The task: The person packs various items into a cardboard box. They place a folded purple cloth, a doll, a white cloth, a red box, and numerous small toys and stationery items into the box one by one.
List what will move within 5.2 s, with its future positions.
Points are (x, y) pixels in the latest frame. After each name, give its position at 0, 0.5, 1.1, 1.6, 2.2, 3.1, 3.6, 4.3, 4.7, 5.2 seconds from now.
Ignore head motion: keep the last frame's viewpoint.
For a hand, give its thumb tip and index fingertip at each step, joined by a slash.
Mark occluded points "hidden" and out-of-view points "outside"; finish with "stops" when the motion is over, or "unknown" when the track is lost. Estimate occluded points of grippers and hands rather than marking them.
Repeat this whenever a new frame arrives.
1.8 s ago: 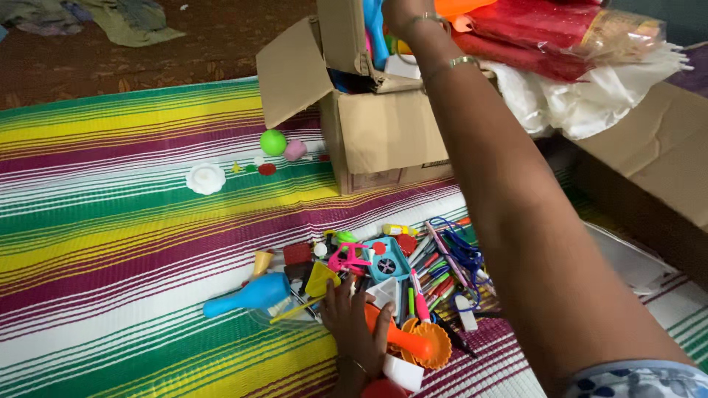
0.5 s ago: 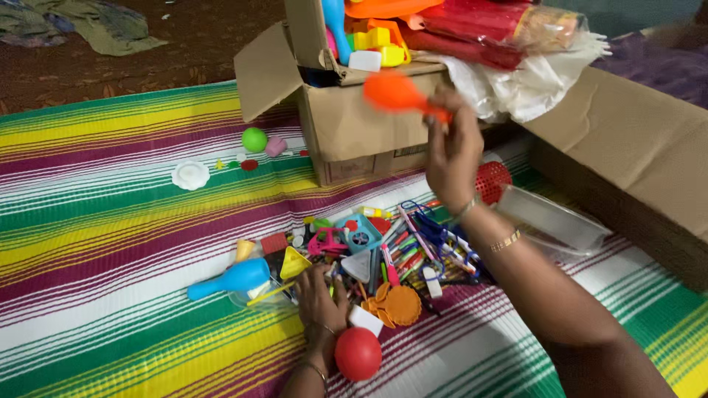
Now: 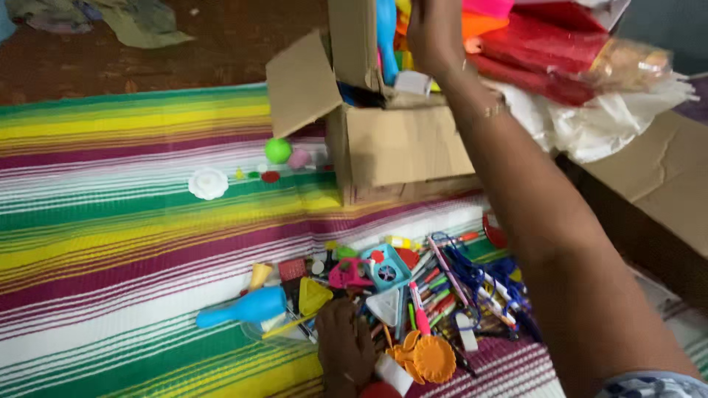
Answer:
red ball: (379, 392) (379, 392) (388, 350) (423, 309) hidden hidden outside hidden hidden hidden
blue plastic bowling pin: (248, 307) (248, 307) (248, 307) (248, 307) (257, 300) (323, 194) outside hidden hidden hidden
white triangular toy cup: (394, 374) (394, 374) (394, 374) (394, 374) (394, 374) (394, 374) (394, 374) (394, 374) (397, 357) (460, 292)
left hand: (361, 320)/(352, 304) (357, 314)/(353, 302) (343, 315)/(346, 305) (320, 316)/(302, 301) (276, 316)/(253, 286) (324, 237)/(305, 199) outside (367, 265)/(354, 237) (369, 357)/(360, 328) (432, 301)/(433, 284)

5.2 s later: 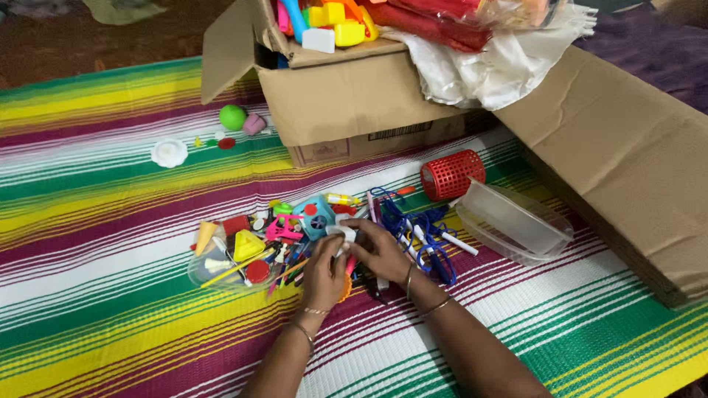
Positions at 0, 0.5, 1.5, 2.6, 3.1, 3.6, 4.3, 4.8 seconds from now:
white triangular toy cup: (342, 235) (345, 226) (342, 134) (277, 24) stops
white triangular toy cup: (317, 249) (325, 243) (342, 236) stops
light blue toy stove: (315, 217) (315, 217) (315, 217) (315, 217) (346, 40) hidden hidden hidden
small yellow glue bottle: (342, 199) (342, 199) (342, 199) (342, 199) (342, 199) (342, 199) (334, 202) (340, 182)
left hand: (344, 250)/(345, 235) (336, 251)/(314, 225) (320, 247)/(312, 241) (313, 248)/(307, 243) (326, 250)/(307, 227) (327, 250)/(311, 233) (325, 250)/(313, 238) (327, 252)/(314, 238)
right hand: (345, 245)/(343, 221) (356, 231)/(356, 216) (353, 145)/(365, 127) (321, 220)/(321, 199) (354, 69)/(363, 47) outside (342, 215)/(339, 197) (336, 192)/(335, 169)

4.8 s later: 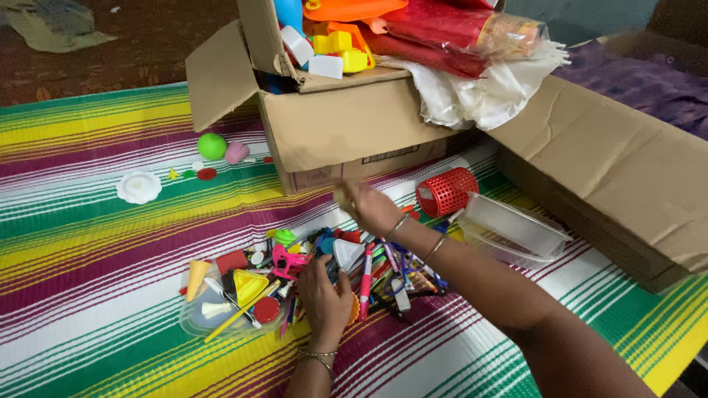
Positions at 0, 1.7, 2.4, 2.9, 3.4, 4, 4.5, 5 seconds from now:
small yellow glue bottle: (344, 199) (306, 30) stops
pink marker pen: (366, 282) (366, 282) (366, 282) (366, 282) (366, 282) (360, 282) (364, 260) (367, 256)
left hand: (342, 270)/(328, 256) (343, 273)/(330, 264) (343, 274)/(335, 267) (341, 275)/(335, 268) (341, 272)/(335, 266) (350, 272)/(344, 265) (349, 277)/(347, 264) (329, 276)/(330, 261)
right hand: (343, 208)/(341, 185) (359, 254)/(346, 240) unknown

